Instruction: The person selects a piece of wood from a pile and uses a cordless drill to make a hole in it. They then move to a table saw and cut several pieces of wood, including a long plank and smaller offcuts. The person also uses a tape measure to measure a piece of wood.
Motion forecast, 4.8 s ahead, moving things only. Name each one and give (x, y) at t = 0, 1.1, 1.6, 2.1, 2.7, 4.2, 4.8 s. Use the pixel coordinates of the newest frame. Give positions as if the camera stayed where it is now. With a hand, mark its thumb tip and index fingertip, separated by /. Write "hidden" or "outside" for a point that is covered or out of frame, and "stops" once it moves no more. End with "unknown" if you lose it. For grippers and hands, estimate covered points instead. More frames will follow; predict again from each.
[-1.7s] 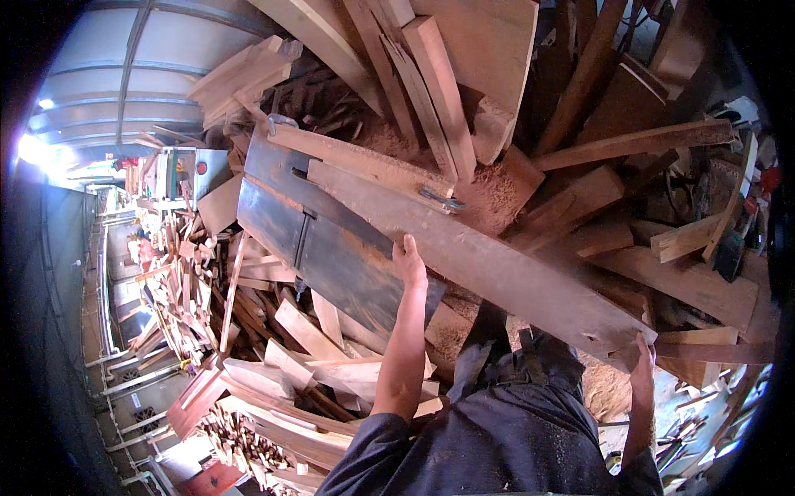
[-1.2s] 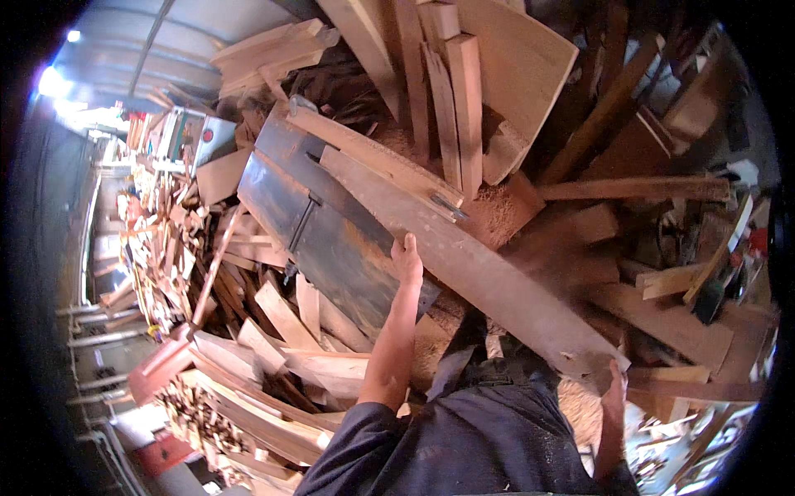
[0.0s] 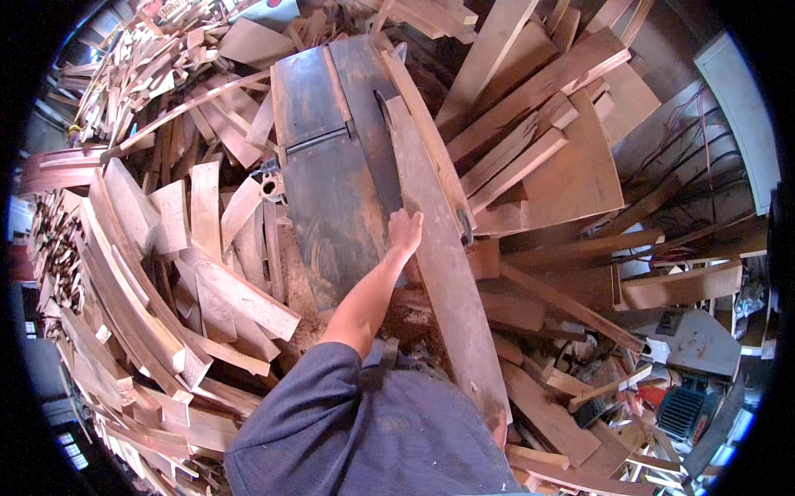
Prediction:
left hand: (420, 214)/(408, 218) (417, 208)/(405, 210) (416, 204)/(404, 208) (415, 200)/(402, 204) (413, 197)/(401, 201) (411, 187)/(398, 192) (408, 185)/(396, 190)
right hand: (501, 411)/(489, 404) (502, 407)/(489, 397) (500, 405)/(489, 395) (497, 404)/(489, 393) (501, 399)/(486, 389) (500, 392)/(492, 387) (494, 392)/(488, 381)

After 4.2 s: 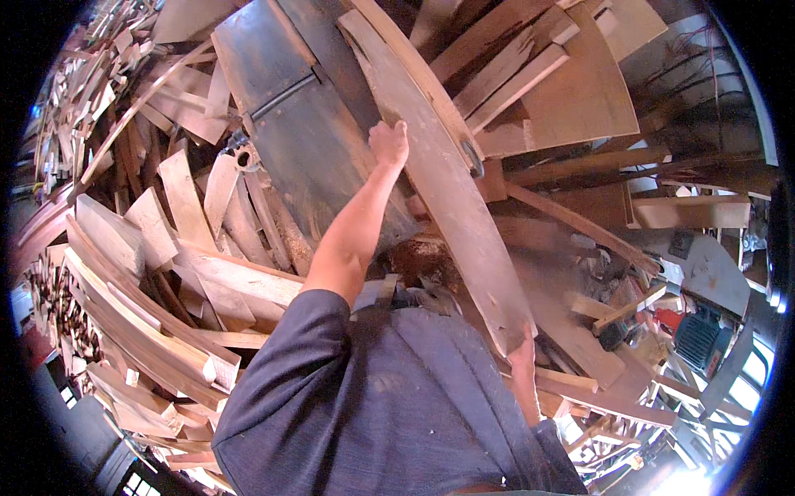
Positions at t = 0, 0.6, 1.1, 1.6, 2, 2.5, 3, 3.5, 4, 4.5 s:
long wooden plank: (440, 176) (430, 173) (431, 165) (427, 150) (424, 145) (426, 143) (429, 133) (431, 124) (425, 120) (425, 117)
left hand: (399, 122)/(385, 130) (395, 121)/(382, 128) (422, 173)/(408, 175) (424, 174)/(409, 178) (425, 172)/(410, 174) (424, 167)/(409, 170) (424, 163)/(413, 165) (426, 157)/(414, 158) (423, 153)/(409, 155) (422, 150)/(407, 152)
right hand: (528, 320)/(518, 314) (523, 322)/(514, 311) (524, 319)/(512, 309) (519, 319)/(514, 308) (519, 316)/(514, 306) (520, 313)/(513, 303) (526, 281)/(516, 276) (530, 264)/(519, 262) stops

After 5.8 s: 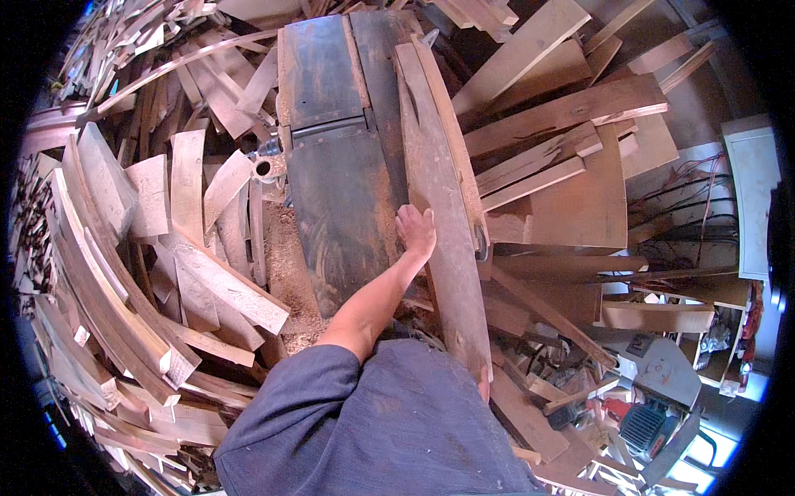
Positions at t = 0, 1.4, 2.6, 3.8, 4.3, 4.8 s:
long wooden plank: (440, 192) (441, 186) (442, 181) (437, 175) (438, 171) (436, 178)
left hand: (429, 212)/(415, 211) (428, 200)/(414, 199) (424, 190)/(410, 190) (420, 181)/(406, 182) (419, 176)/(405, 177) (411, 172)/(396, 175)
right hand: (488, 367)/(471, 361) (482, 362)/(469, 355) (483, 353)/(472, 344) (481, 346)/(468, 338) (477, 343)/(467, 334) (461, 350)/(475, 334)

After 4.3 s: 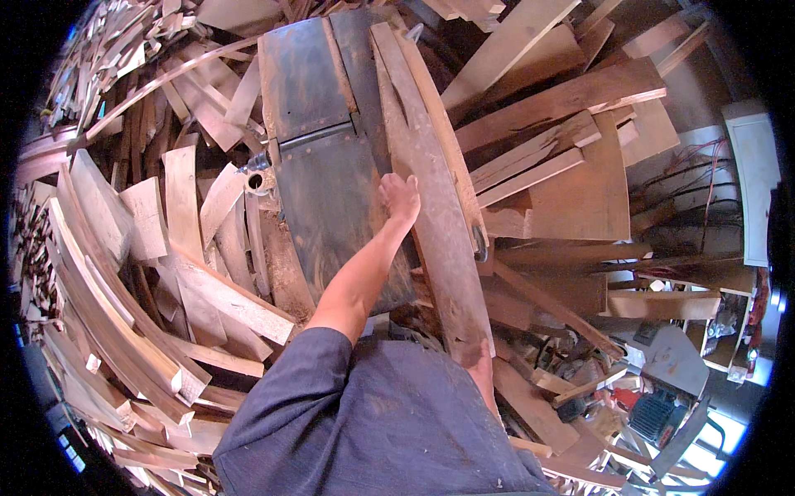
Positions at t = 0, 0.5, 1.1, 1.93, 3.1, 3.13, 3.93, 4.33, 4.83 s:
long wooden plank: (431, 171) (429, 179) (414, 194) (410, 200) (416, 182) (416, 181) (413, 191) (407, 182) (410, 174)
left hand: (411, 178)/(397, 180) (403, 174)/(388, 178) (394, 166)/(381, 168) (396, 191)/(382, 187) (404, 187)/(388, 191) (404, 186)/(389, 191) (396, 174)/(387, 173) stops
right hand: (482, 343)/(472, 333) (466, 352)/(480, 334) (471, 334)/(464, 333) (455, 331)/(450, 335) (474, 321)/(465, 320) (473, 321)/(464, 320) (463, 319)/(456, 321) (460, 316)/(454, 322) (462, 312)/(456, 313)

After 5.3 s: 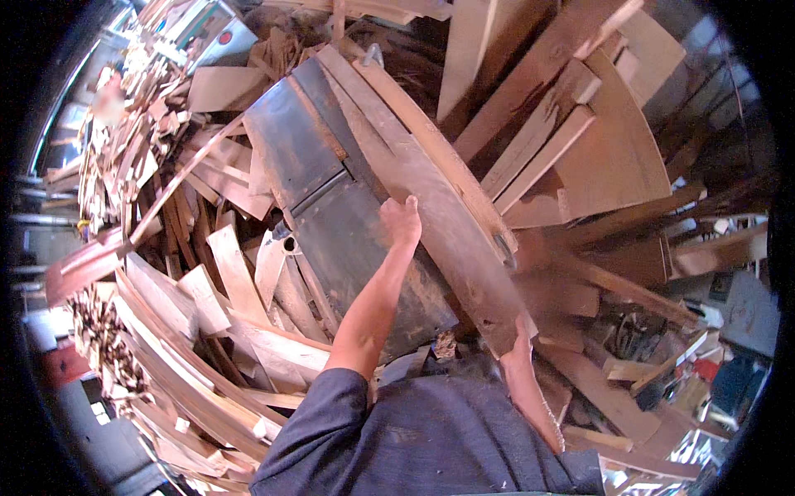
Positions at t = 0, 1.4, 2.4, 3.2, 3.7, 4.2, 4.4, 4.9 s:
long wooden plank: (420, 184) (421, 172) (417, 169) (418, 168) (415, 165) (411, 163) (411, 160) (405, 158)
left hand: (412, 199)/(400, 206) (428, 215)/(413, 214) (427, 215)/(407, 208) (422, 209)/(405, 203) (419, 204)/(402, 198) (415, 199)/(400, 194) (416, 198)/(400, 193) (411, 193)/(397, 189)
right hand: (519, 316)/(511, 314) (517, 308)/(511, 306) (513, 299)/(506, 295) (509, 295)/(503, 292) (504, 289)/(498, 286) (501, 284)/(495, 282) (501, 282)/(494, 281) (497, 278)/(491, 276)

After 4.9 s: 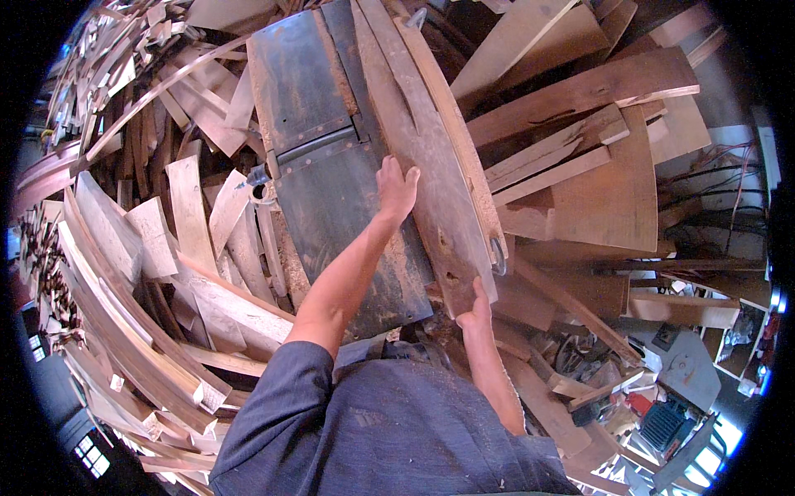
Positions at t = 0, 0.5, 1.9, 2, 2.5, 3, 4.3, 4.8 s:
long wooden plank: (417, 133) (417, 129) (415, 122) (413, 120) (413, 120) (411, 119) (403, 120) (404, 116)
left hand: (415, 171)/(400, 162) (414, 165)/(399, 161) (424, 196)/(406, 184) (423, 195)/(406, 184) (420, 186)/(401, 174) (419, 179)/(401, 169) (403, 171)/(395, 167) (397, 163)/(389, 156)
right hand: (475, 277)/(466, 272) (475, 271)/(466, 267) (472, 259)/(463, 254) (471, 258)/(462, 254) (471, 251)/(462, 246) (468, 244)/(462, 243) (448, 268)/(441, 286) (443, 262)/(437, 278)

